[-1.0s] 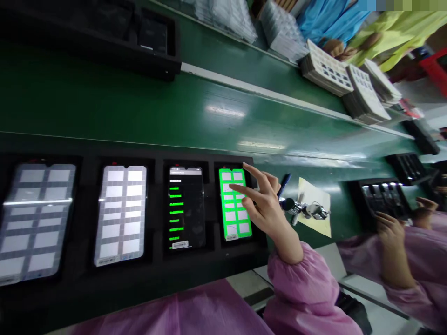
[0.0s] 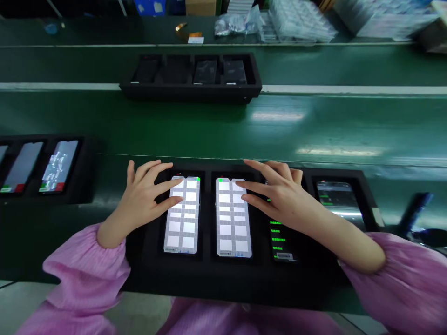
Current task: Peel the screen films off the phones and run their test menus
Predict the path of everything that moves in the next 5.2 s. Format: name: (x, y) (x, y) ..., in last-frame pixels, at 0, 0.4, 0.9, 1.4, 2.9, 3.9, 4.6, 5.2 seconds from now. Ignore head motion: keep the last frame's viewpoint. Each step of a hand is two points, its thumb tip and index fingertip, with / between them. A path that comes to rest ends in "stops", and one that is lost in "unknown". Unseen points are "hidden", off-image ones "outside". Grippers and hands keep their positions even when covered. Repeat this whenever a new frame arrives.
left hand: (180, 194)/(181, 181) (170, 201)/(173, 190) (165, 254)/(170, 239) (173, 255)/(171, 225) (170, 248)/(163, 223) stops
right hand: (243, 193)/(237, 185) (252, 198)/(245, 191) (262, 272)/(250, 251) (239, 277)/(233, 255) (253, 191)/(243, 184) (228, 267)/(223, 242) (237, 243)/(228, 224) (259, 224)/(247, 210)

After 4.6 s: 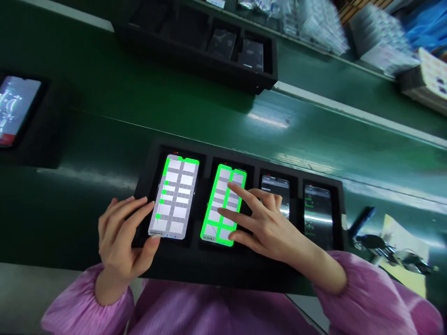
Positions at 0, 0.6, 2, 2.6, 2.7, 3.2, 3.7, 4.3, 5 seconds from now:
right hand: (228, 232)/(219, 212) (251, 216)/(239, 202) (180, 184)/(177, 171) (202, 179)/(199, 174) (203, 180)/(200, 174) (193, 263)/(192, 233) (172, 272)/(174, 242) (160, 239)/(159, 221) (181, 173)/(180, 166)

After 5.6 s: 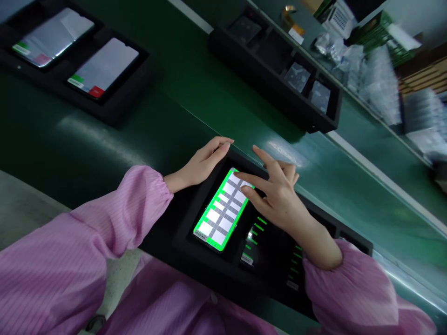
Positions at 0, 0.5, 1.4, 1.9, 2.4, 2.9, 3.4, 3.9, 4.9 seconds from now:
right hand: (241, 185)/(234, 176) (233, 228)/(227, 209) (238, 258)/(230, 237) (226, 232)/(219, 212) (230, 224)/(224, 206) (241, 238)/(233, 219) (232, 216)/(226, 199) (249, 208)/(241, 194) (256, 252)/(247, 229)

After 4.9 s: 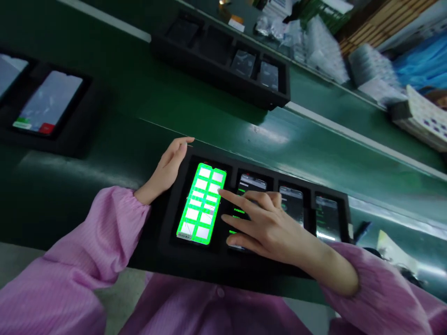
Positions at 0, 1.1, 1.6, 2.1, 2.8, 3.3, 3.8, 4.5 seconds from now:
black foam tray holding four phones: (267, 221) (267, 221) (267, 221) (267, 221) (267, 221) (267, 221) (316, 187) (418, 177)
left hand: (185, 142)/(193, 141) (251, 198)/(249, 185) (198, 194)/(207, 169) (199, 195)/(197, 178) (240, 202)/(243, 188) (211, 198)/(216, 174) (234, 186)/(220, 150) (283, 195)/(276, 191)
right hand: (233, 236)/(226, 217) (300, 211)/(294, 196) (342, 224)/(327, 214) (336, 218)/(320, 211) (307, 213)/(287, 203) (357, 235)/(346, 210) (436, 230)/outside (318, 199)/(310, 199)

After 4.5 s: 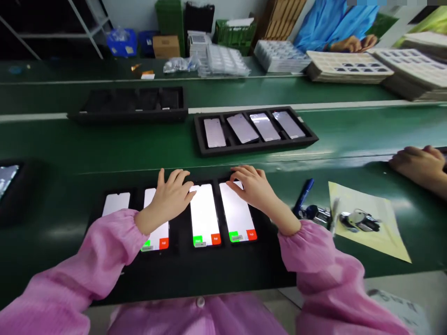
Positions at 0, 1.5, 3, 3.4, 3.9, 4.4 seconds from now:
clear plastic screen film: hidden (225, 225) (200, 266) (193, 231) (199, 199) (207, 194)
left hand: (193, 190)/(194, 188) (202, 215)/(215, 220) (176, 282)/(196, 284) (162, 223)/(170, 229) (145, 198)/(146, 194) (151, 196)/(152, 194)

